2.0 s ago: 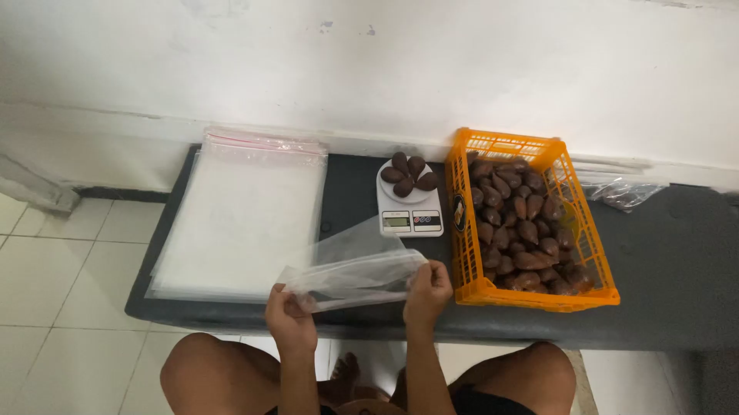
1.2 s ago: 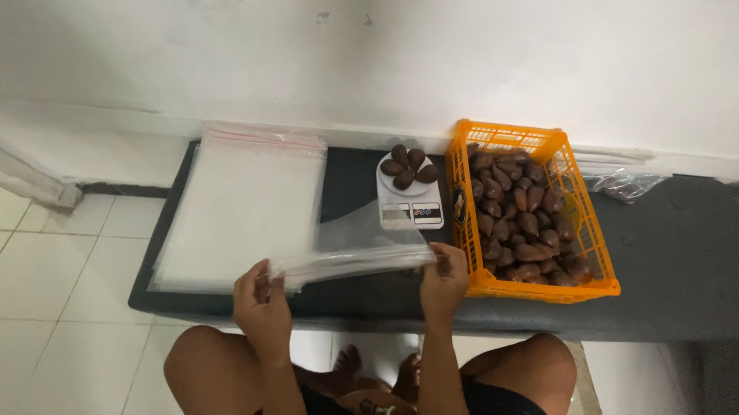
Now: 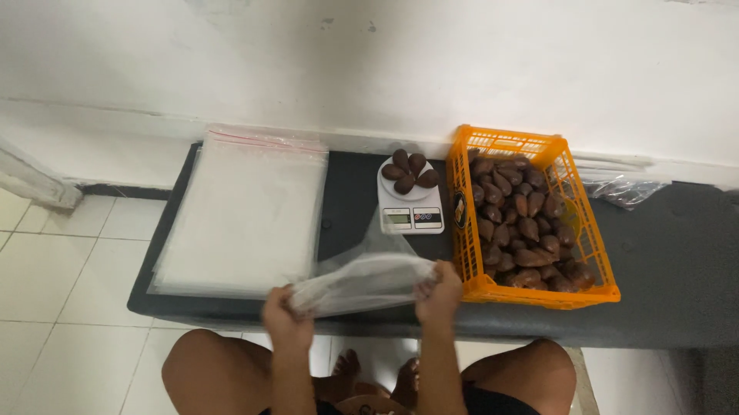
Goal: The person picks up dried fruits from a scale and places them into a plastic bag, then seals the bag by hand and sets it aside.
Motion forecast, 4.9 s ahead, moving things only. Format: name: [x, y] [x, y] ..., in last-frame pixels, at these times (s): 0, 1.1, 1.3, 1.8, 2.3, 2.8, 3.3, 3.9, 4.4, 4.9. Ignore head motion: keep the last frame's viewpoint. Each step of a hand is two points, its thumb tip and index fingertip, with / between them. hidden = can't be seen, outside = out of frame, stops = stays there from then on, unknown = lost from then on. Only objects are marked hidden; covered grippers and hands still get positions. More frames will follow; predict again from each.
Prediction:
clear plastic bag: [364, 274] [361, 255] [363, 268] [362, 281] [353, 259] [358, 243] [365, 285] [361, 269] [359, 259] [363, 273]
left hand: [292, 289]/[292, 287] [282, 283]/[276, 271] [289, 284]/[288, 296] [285, 286]/[285, 292] [276, 290]/[267, 271] [282, 280]/[273, 264] [298, 281]/[299, 293] [301, 282]/[293, 273] [296, 277]/[282, 264] [294, 285]/[289, 275]
right hand: [436, 268]/[434, 266] [435, 256]/[441, 241] [431, 259]/[436, 251] [435, 266]/[445, 279] [431, 262]/[441, 244] [443, 254]/[446, 246] [433, 270]/[428, 264] [421, 278]/[430, 259] [435, 259]/[438, 245] [427, 267]/[439, 249]

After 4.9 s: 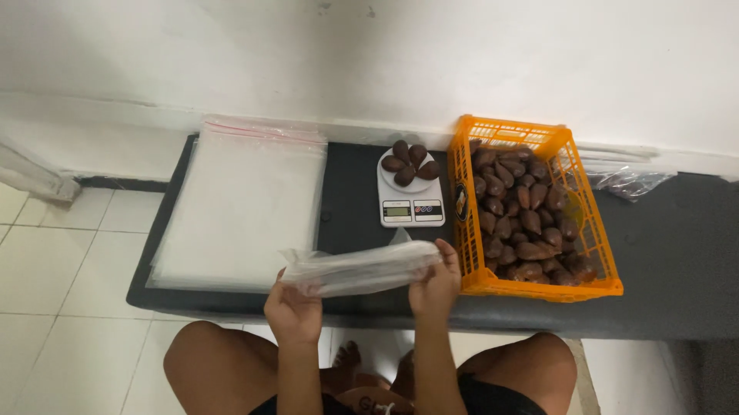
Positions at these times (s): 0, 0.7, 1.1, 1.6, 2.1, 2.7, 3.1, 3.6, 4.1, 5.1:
clear plastic bag: [361, 269] [366, 270] [374, 283] [389, 265] [387, 269] [386, 268] [385, 267] [390, 259] stops
brown teardrop-shaped fruit: [405, 175] [405, 175] [405, 175] [405, 175] [405, 175] [405, 175] [405, 175] [405, 175] [405, 175] [384, 238]
left hand: [292, 280]/[286, 270] [295, 283]/[296, 279] [307, 279]/[319, 281] [360, 279]/[365, 276] [373, 277]/[378, 261] [374, 286]/[377, 279] [364, 260]/[363, 250] [377, 267]/[375, 257] [318, 255]/[326, 244] [329, 252]/[327, 252]
right hand: [427, 261]/[438, 243] [443, 260]/[423, 255] [437, 268]/[433, 265] [440, 260]/[440, 257] [413, 255]/[407, 250] [399, 288]/[394, 260] [402, 281]/[399, 245] [407, 265]/[407, 244] [414, 219]/[416, 209] [383, 253]/[384, 231]

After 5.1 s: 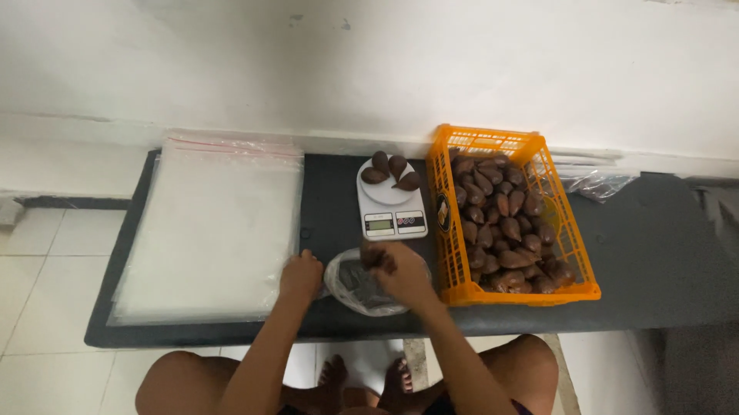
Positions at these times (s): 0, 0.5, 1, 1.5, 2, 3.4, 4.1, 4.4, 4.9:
brown teardrop-shaped fruit: [372, 256] [352, 275] stops
brown teardrop-shaped fruit: [408, 182] [408, 182] [408, 182] [406, 191] [387, 222] [383, 268] stops
brown teardrop-shaped fruit: [373, 175] [373, 175] [373, 175] [373, 175] [373, 175] [374, 176] [385, 252] [400, 269] [407, 281]
left hand: [313, 269]/[311, 268] [315, 265]/[310, 267] [317, 267]/[314, 271] [320, 268]/[319, 271] [314, 270]/[315, 271] [306, 280]/[314, 256] [383, 269]/[368, 240] [401, 272]/[395, 254] [405, 263]/[401, 257]
right hand: [373, 273]/[373, 250] [371, 287]/[358, 274] [397, 217]/[398, 201] [406, 214]/[404, 186] [388, 232]/[388, 208] [374, 208]/[368, 173] [380, 255]/[384, 238] [426, 260]/[421, 246] [446, 249]/[446, 240]

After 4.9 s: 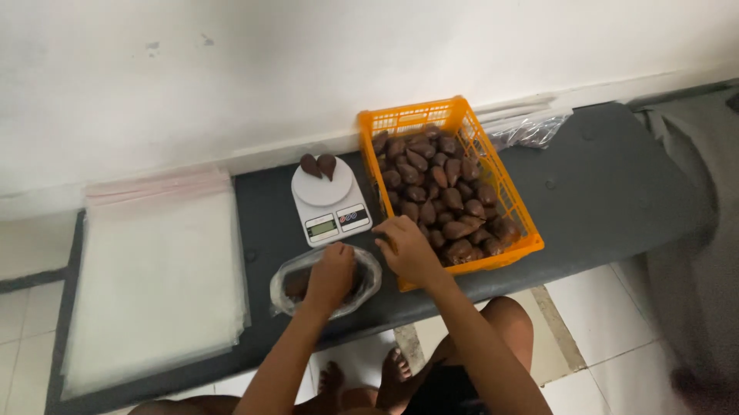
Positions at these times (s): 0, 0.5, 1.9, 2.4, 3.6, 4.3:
brown teardrop-shaped fruit: [309, 165] [307, 164] [325, 292] [326, 287] [324, 296] hidden
brown teardrop-shaped fruit: [327, 165] [327, 165] [327, 165] [327, 165] [334, 177] [347, 250]
left hand: [353, 261]/[348, 256] [316, 174]/[308, 159] [327, 307]/[321, 288] [330, 294]/[322, 272] [318, 305]/[319, 293] [343, 295]/[341, 278]
right hand: [376, 240]/[374, 231] [378, 239]/[372, 239] [380, 236]/[375, 235] [379, 241]/[375, 239] [349, 187]/[332, 171] [346, 254]/[348, 242]

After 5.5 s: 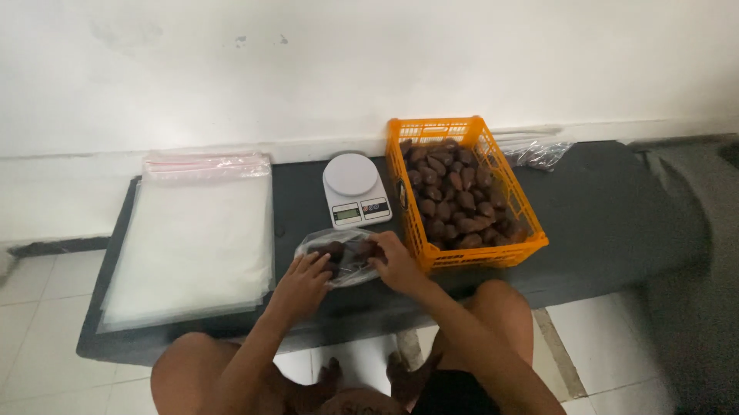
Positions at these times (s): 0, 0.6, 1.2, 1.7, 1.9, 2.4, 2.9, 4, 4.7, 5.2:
clear plastic bag: [341, 258] [343, 258] [341, 263] [339, 253] [340, 259] [319, 253] [315, 251] [320, 239] [329, 247] [329, 243]
left hand: [329, 287]/[329, 276] [314, 242]/[309, 229] [305, 263]/[295, 269] [300, 245]/[304, 249] [311, 257]/[313, 258] [251, 251]/[250, 239] [265, 258]/[270, 253] [247, 247]/[256, 244] [269, 252]/[270, 253] [269, 240]/[271, 250]
right hand: [365, 258]/[367, 237] [378, 245]/[370, 226] [378, 242]/[387, 246] [372, 230]/[365, 222] [371, 238]/[367, 236] [378, 237]/[374, 224] [365, 230]/[359, 230] [390, 224]/[383, 223] [395, 230]/[388, 226] [381, 237]/[385, 227]

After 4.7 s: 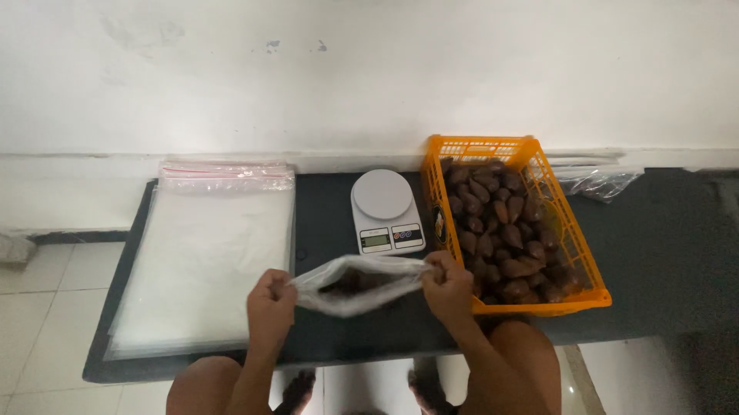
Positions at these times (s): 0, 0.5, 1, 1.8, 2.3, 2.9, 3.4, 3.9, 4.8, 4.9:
clear plastic bag: [357, 286] [358, 286] [359, 295] [365, 292] [371, 296] [317, 177] [296, 226] [297, 229] [306, 232] [307, 234]
left hand: [290, 287]/[292, 289] [293, 281]/[293, 291] [286, 293]/[297, 301] [272, 289]/[275, 284] [291, 276]/[292, 284] [210, 156]/[219, 154] [235, 275]/[228, 255] [224, 264]/[226, 253] [240, 284]/[243, 276] [247, 283]/[244, 275]
right hand: [433, 273]/[426, 268] [418, 284]/[424, 273] [438, 287]/[429, 282] [461, 275]/[455, 266] [448, 274]/[452, 272] [413, 120]/[407, 112] [369, 263]/[362, 242] [358, 270]/[362, 252] [382, 253]/[381, 242] [383, 256]/[383, 242]

